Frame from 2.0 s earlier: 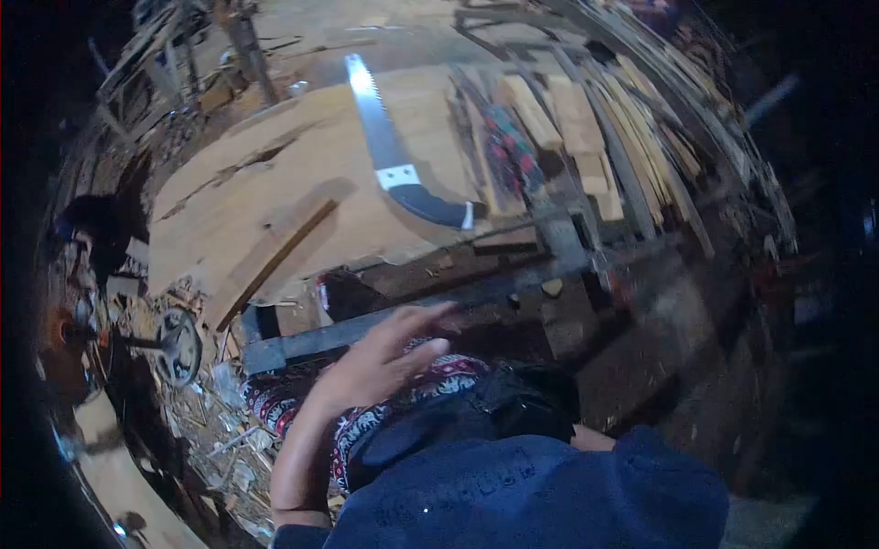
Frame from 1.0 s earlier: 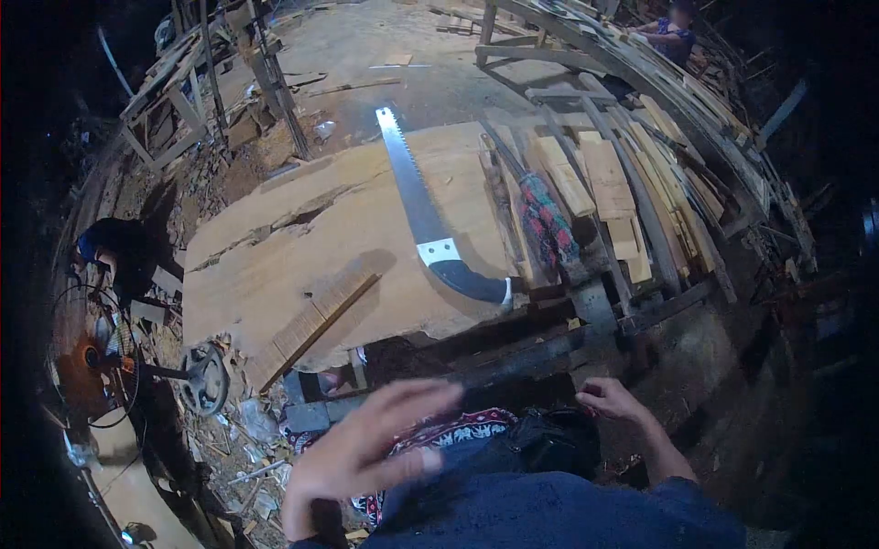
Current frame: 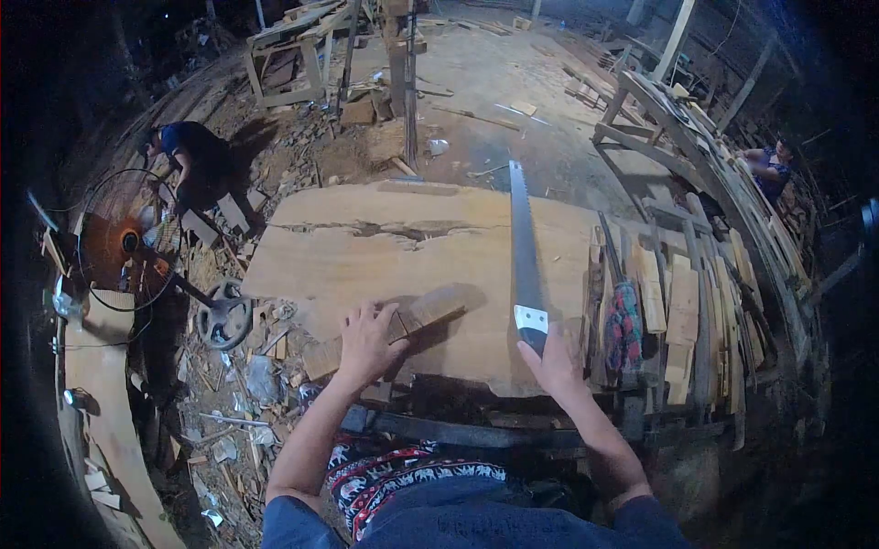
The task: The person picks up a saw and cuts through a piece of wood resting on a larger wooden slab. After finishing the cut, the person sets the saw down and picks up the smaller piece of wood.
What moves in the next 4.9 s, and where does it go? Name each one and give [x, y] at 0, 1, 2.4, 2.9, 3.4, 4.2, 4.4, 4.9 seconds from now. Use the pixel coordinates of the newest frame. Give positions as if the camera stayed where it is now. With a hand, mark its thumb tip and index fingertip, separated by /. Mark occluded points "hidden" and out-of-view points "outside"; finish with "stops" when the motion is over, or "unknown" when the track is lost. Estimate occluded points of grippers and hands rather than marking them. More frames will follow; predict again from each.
hand saw with black and silver handle: [527, 281] [526, 257] [502, 267] [508, 266] [502, 249] [497, 245] [504, 252] [499, 241]
long brown wooden plank: [391, 327] [435, 203] [449, 203] [456, 205] stops
left hand: [403, 344]/[392, 305] [454, 183]/[445, 177] [456, 187]/[443, 184] [462, 184]/[446, 180] stops
right hand: [522, 347]/[553, 319] [536, 305]/[548, 295] [513, 313]/[529, 287] [518, 322]/[538, 291] [511, 307]/[531, 278] [508, 298]/[519, 281] [519, 311]/[531, 292] [511, 288]/[524, 276]

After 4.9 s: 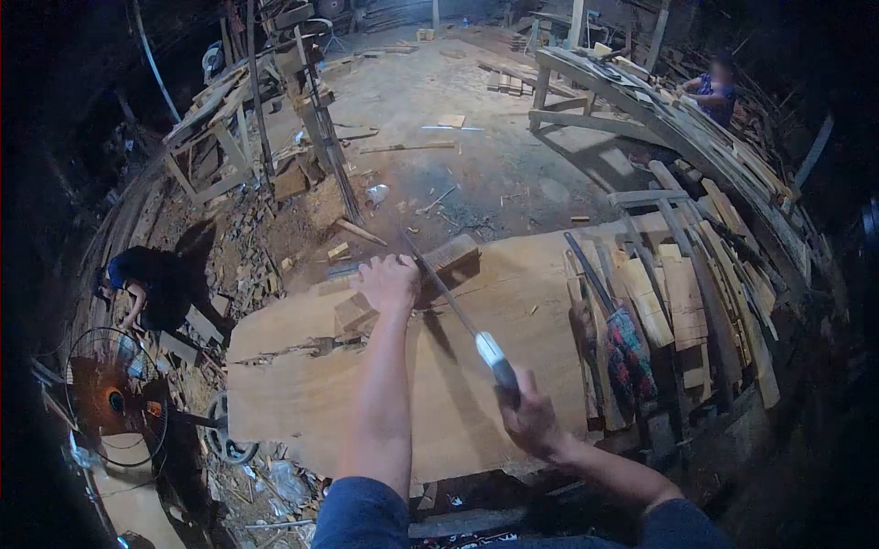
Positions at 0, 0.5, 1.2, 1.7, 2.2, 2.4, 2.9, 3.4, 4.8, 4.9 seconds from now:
hand saw with black and silver handle: [464, 320] [449, 302] [444, 292] [444, 289] [440, 288] [444, 288] [443, 291] [444, 297] [413, 325] [413, 325]
long brown wooden plank: [408, 283] [410, 282] [409, 285] [408, 285] [406, 285] [406, 285] [399, 284] [390, 304] stops
left hand: [400, 258]/[392, 263] [400, 259]/[392, 263] [400, 258]/[392, 262] [402, 259]/[392, 264] [402, 255]/[391, 260] [406, 264]/[393, 257] [387, 306]/[373, 277] [384, 309]/[373, 278] [358, 333]/[351, 295] [362, 335]/[356, 297]
right hand: [492, 384]/[502, 364] [480, 364]/[491, 348] [471, 351]/[479, 337] [473, 348]/[485, 337] [468, 349]/[486, 339] [472, 353]/[486, 338] [472, 354]/[481, 339] [465, 366]/[483, 350] outside/[617, 536] outside

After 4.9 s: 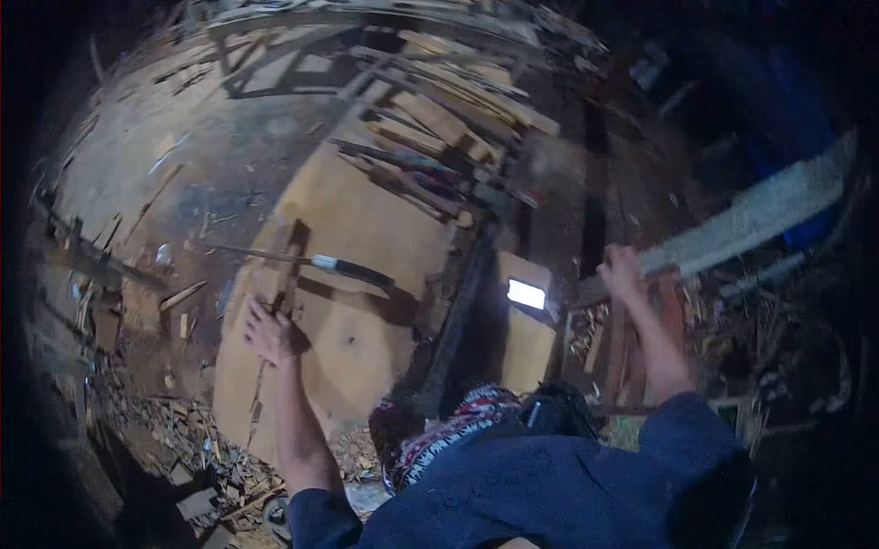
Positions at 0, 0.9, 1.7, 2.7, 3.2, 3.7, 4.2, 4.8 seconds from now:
left hand: [280, 314]/[253, 298] [276, 315]/[250, 298] [277, 316]/[249, 299] [275, 319]/[248, 298] [340, 333]/[312, 324] [358, 319]/[329, 322] stops
right hand: [601, 272]/[610, 249] [669, 323]/[691, 319] [672, 318]/[694, 316] [673, 296]/[692, 293] [672, 296]/[692, 293] [675, 278]/[688, 278] [464, 163]/[466, 151] [423, 153]/[434, 138]

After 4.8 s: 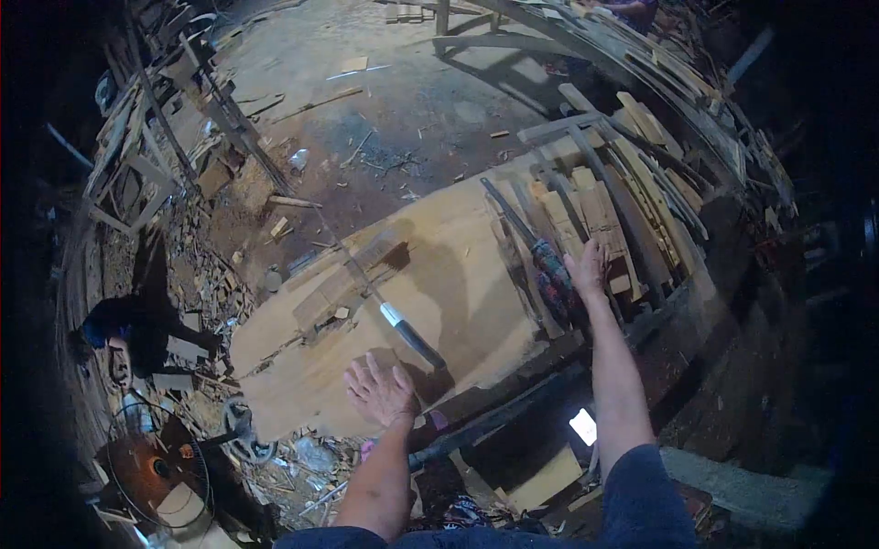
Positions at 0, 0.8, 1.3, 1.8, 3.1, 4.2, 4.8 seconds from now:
hand saw with black and silver handle: [376, 295] [376, 295] [376, 295] [373, 271] [404, 322] [381, 283] [363, 255]
long brown wooden plank: [346, 279] [346, 279] [346, 279] [347, 263] [354, 266] [357, 258] [353, 266]
short pale wooden block: [564, 228] [357, 369] [370, 380] stops
left hand: [395, 369]/[366, 355] [396, 415]/[386, 395] [341, 324]/[322, 299] [344, 273]/[325, 242] [341, 241]/[338, 240] stops
right hand: [567, 255]/[588, 245] [380, 394]/[385, 372] [386, 337]/[405, 314] [379, 309]/[393, 308] [419, 361]/[421, 345] [388, 319]/[401, 309] [374, 293]/[387, 290]

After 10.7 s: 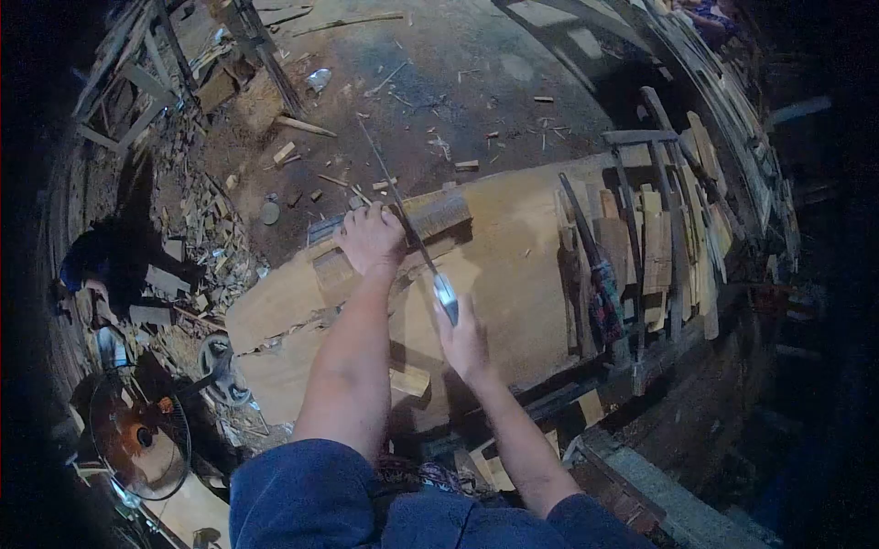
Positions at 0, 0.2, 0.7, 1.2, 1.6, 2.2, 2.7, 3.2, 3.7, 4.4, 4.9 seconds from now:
hand saw with black and silver handle: [426, 255] [452, 313] [454, 313] [454, 313] [442, 288] [450, 305] [452, 309] [425, 257] [435, 259] [436, 254] [452, 305]
left hand: [383, 214]/[375, 208] [384, 215]/[376, 207] [384, 214]/[377, 206] [383, 214]/[376, 206] [384, 212]/[376, 205] [383, 215]/[374, 203] [385, 214]/[377, 206] [391, 217]/[377, 211] [390, 230]/[377, 202] [395, 228]/[383, 206] [387, 214]/[380, 205]
right hand: [441, 317]/[453, 310] [462, 369]/[477, 359] [464, 372]/[475, 362] [464, 372]/[481, 358] [454, 350]/[471, 346] [462, 365]/[475, 359] [466, 368]/[476, 358] [435, 300]/[448, 297] [438, 306]/[455, 292] [442, 300]/[447, 304] [475, 365]/[477, 353]

